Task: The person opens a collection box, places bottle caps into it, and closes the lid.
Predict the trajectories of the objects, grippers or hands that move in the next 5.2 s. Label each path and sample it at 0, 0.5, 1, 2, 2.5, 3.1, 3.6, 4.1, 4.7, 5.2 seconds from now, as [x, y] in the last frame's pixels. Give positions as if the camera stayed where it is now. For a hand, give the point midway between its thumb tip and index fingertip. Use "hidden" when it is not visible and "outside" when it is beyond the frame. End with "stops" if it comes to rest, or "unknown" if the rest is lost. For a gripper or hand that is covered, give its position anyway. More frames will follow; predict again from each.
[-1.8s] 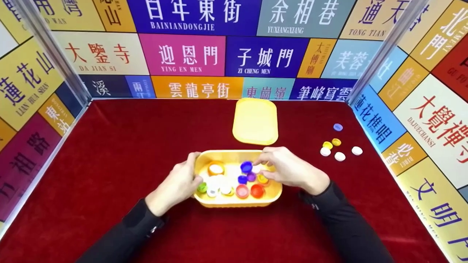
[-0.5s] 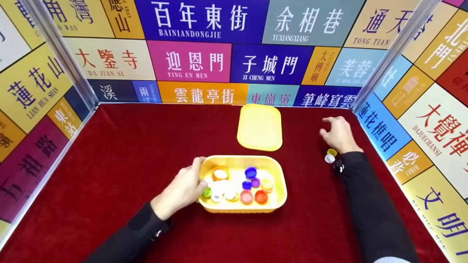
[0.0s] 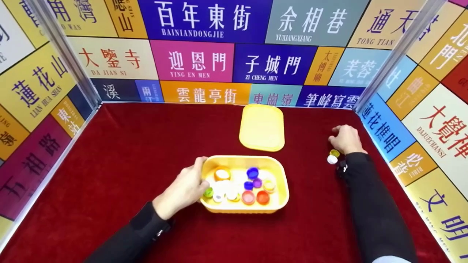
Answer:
light blue bottle cap: hidden hidden [323, 132] [272, 166] [264, 198] stops
right hand: [337, 130] [336, 131] [326, 126] [272, 163] [267, 175] [283, 155] [316, 144] [336, 149] [332, 153] [328, 149]

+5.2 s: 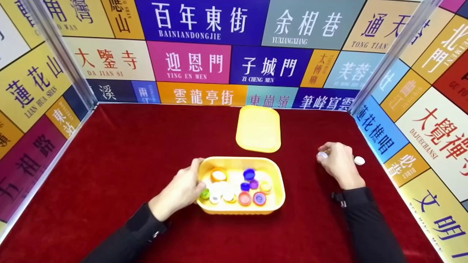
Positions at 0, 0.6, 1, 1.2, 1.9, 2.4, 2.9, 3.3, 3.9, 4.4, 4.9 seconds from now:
white bottle cap: [322, 156] [285, 156] [265, 175] [257, 183] stops
right hand: [323, 150] [286, 153] [264, 172] [260, 178] [264, 173] [273, 161] [295, 146] [314, 143] [328, 149] [328, 152] [326, 153]

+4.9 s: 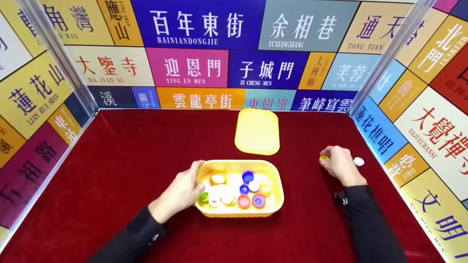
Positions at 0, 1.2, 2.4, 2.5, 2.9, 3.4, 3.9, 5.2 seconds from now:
yellow bottle cap: [324, 159] [265, 175] [253, 194] stops
dark yellow bottle cap: [337, 153] [337, 153] [337, 153] [337, 153] [337, 153] [336, 153] [336, 153] [305, 148]
right hand: [325, 154] [266, 174] [265, 170] [269, 165] [295, 147] [321, 142] [333, 148] [305, 143]

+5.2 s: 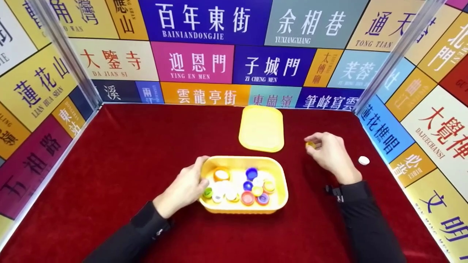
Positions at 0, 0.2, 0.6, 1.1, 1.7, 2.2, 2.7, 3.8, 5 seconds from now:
dark yellow bottle cap: [310, 145] [297, 147] [269, 164] [248, 185] stops
white bottle cap: [363, 160] [363, 160] [363, 160] [363, 160] [363, 160] [363, 160] [363, 160] hidden [298, 148]
right hand: [311, 141] [298, 144] [269, 163] [255, 181] [260, 172] [281, 152] [325, 139] [361, 156] [299, 144]

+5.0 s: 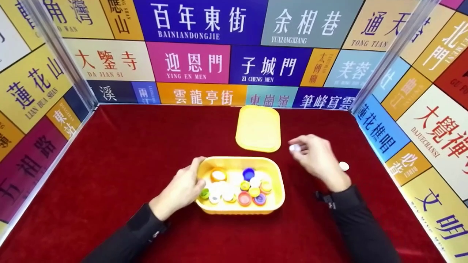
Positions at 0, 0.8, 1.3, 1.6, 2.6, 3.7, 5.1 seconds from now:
white bottle cap: [295, 148] [240, 188] stops
white bottle cap: [344, 166] [344, 166] [344, 166] [344, 166] hidden [338, 165] [244, 175]
right hand: [296, 144] [251, 179] [252, 176] [260, 167] [323, 150] [338, 159] [244, 174]

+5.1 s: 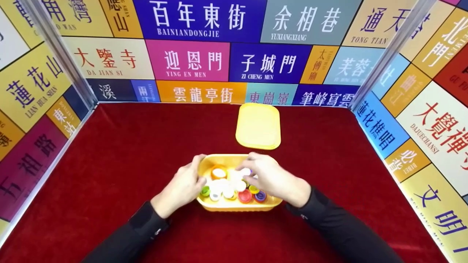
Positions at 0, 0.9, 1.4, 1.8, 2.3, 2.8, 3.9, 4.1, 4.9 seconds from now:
yellow plastic box: [241, 183] [241, 183] [241, 183] [241, 183] [241, 183] [241, 183] [239, 175] [255, 172] [232, 171]
light blue bottle cap: [260, 196] [260, 196] [260, 196] [260, 196] [260, 196] [260, 196] [259, 189] [275, 186] [251, 188]
white bottle cap: [255, 179] [255, 179] [255, 179] [255, 179] [255, 179] [255, 179] [256, 173] [271, 169] [244, 169]
yellow bottle cap: [254, 189] [254, 189] [254, 189] [254, 189] [254, 189] [254, 189] [254, 181] [269, 179] [253, 177]
dark yellow bottle cap: [246, 182] [246, 182] [246, 182] [246, 182] [246, 182] [246, 182] [246, 176] [261, 173] [242, 179]
white bottle cap: [240, 186] [240, 186] [240, 186] [240, 186] [240, 186] [240, 186] [235, 178] [249, 175] hidden
white bottle cap: [244, 172] [236, 175] [235, 174] [235, 174] [235, 174] [235, 174] [238, 167] [251, 165] hidden
right hand: [245, 171] [245, 172] [247, 170] [257, 162] [278, 156] [276, 174] [279, 166] [286, 162] [271, 161]

